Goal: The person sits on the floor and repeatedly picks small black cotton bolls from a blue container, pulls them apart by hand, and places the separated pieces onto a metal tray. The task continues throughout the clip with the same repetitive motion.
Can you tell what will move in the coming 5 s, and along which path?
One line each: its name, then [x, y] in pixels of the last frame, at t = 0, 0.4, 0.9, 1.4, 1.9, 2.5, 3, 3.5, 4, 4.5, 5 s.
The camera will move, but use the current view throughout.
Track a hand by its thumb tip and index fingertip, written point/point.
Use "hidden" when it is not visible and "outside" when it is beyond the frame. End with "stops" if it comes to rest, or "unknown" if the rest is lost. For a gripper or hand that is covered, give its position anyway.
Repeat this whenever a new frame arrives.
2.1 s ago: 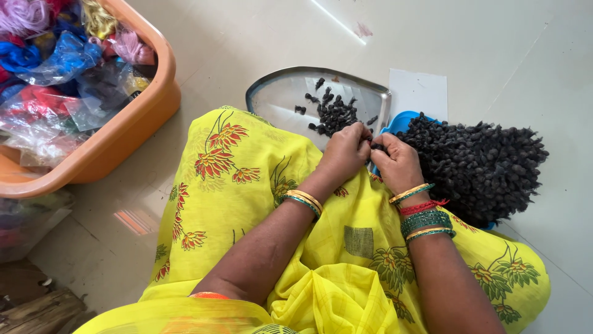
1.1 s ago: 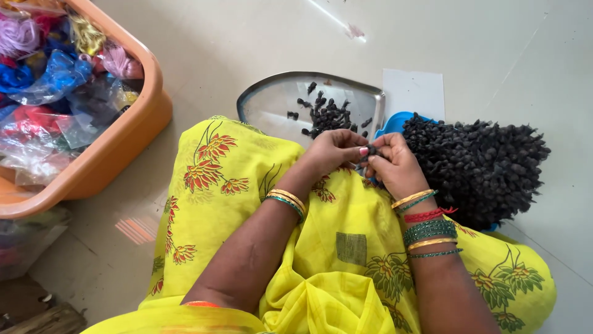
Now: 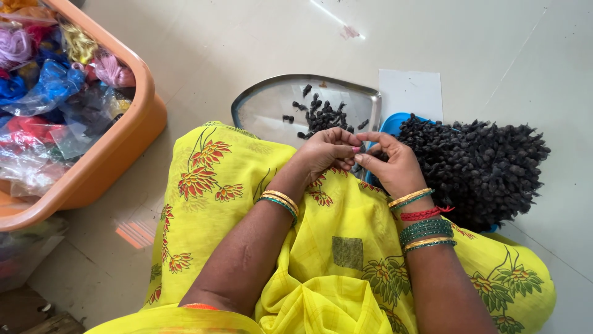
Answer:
small bunch of black cotton bolls: [371, 151] [363, 150] [362, 151] [377, 151] [367, 151] [363, 159] [358, 154] [352, 165] [367, 158] stops
left hand: [356, 149]/[356, 144] [355, 148]/[354, 136] [357, 136]/[359, 144] [333, 137]/[334, 136] [359, 139]/[352, 141] [363, 157]/[362, 154] [357, 150]/[355, 149] [326, 131]/[327, 132] [357, 136]/[361, 138] [363, 154]/[361, 151] [363, 156]/[361, 148]
right hand: [360, 156]/[358, 140] [373, 151]/[367, 139] [369, 153]/[365, 147] [379, 148]/[377, 145] [370, 158]/[375, 131] [363, 161]/[371, 123] [358, 159]/[358, 163] [352, 166]/[353, 173] [372, 161]/[360, 152] [363, 157]/[367, 151] [364, 157]/[367, 153]

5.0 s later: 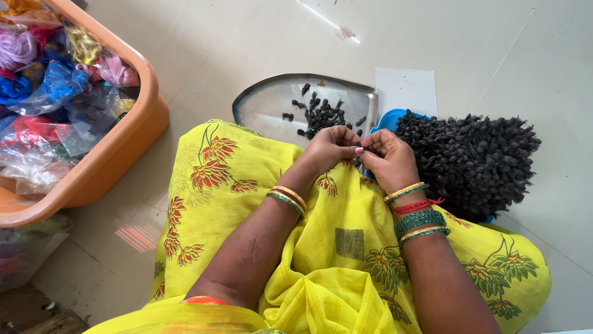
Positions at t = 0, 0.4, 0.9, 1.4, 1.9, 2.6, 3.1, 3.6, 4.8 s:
left hand: [361, 151]/[359, 143] [359, 151]/[362, 145] [338, 140]/[335, 118] [363, 153]/[361, 148] [362, 155]/[357, 149] [351, 138]/[343, 119] [361, 156]/[359, 153] [358, 152]/[357, 151] [355, 144]/[354, 143]
right hand: [361, 151]/[365, 146] [366, 153]/[366, 148] [366, 150]/[372, 140] [364, 149]/[365, 144] [367, 153]/[369, 146] [368, 153]/[369, 147] [362, 155]/[372, 137] [357, 159]/[365, 153] [361, 152]/[367, 146]

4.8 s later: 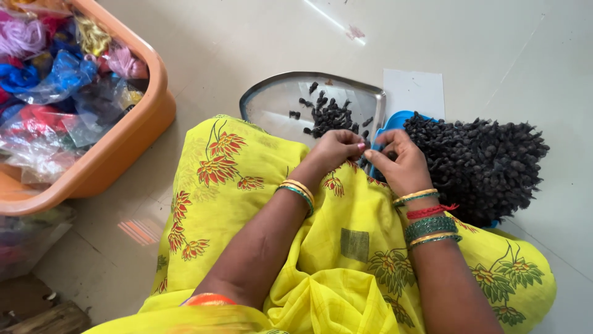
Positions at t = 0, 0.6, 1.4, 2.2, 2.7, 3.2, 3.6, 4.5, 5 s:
small bunch of black cotton bolls: [369, 149] [366, 147] [374, 141] [370, 147] [372, 145] [369, 148] [375, 146] [381, 162] [371, 147]
left hand: [361, 144]/[361, 143] [365, 145]/[365, 149] [373, 145]/[368, 145] [367, 147]/[365, 153] [359, 132]/[363, 146] [365, 147]/[361, 148] [354, 134]/[352, 134] [377, 159]/[372, 156] [364, 145]/[368, 143]
right hand: [369, 152]/[375, 147] [374, 146]/[371, 140] [378, 132]/[379, 143] [371, 148]/[371, 145] [378, 140]/[376, 147] [375, 141]/[371, 150] [385, 138]/[374, 145] [408, 124]/[389, 120] [375, 153]/[377, 147]

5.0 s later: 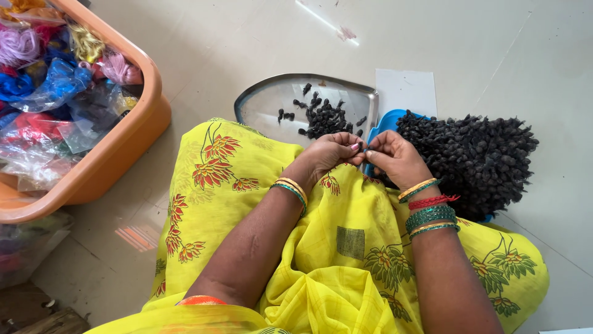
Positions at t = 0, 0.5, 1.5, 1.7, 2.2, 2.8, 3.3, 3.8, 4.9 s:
left hand: [358, 146]/[362, 144] [360, 156]/[361, 152] [357, 150]/[360, 146] [340, 139]/[342, 135] [365, 146]/[362, 145] [360, 150]/[356, 151] [361, 150]/[358, 147] [338, 141]/[329, 134] [359, 148]/[353, 145]
right hand: [369, 154]/[371, 147] [367, 159]/[367, 158] [365, 158]/[365, 159] [361, 163]/[361, 163] [362, 155]/[364, 144] [364, 154]/[365, 148] [367, 153]/[368, 154] [363, 156]/[363, 157] [365, 152]/[369, 146]

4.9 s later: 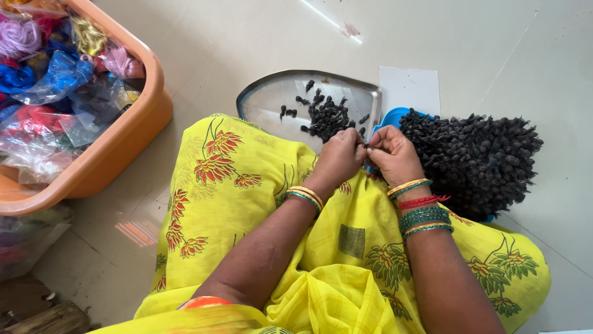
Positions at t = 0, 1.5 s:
left hand: [362, 146]/[356, 143] [295, 92]/[296, 97]

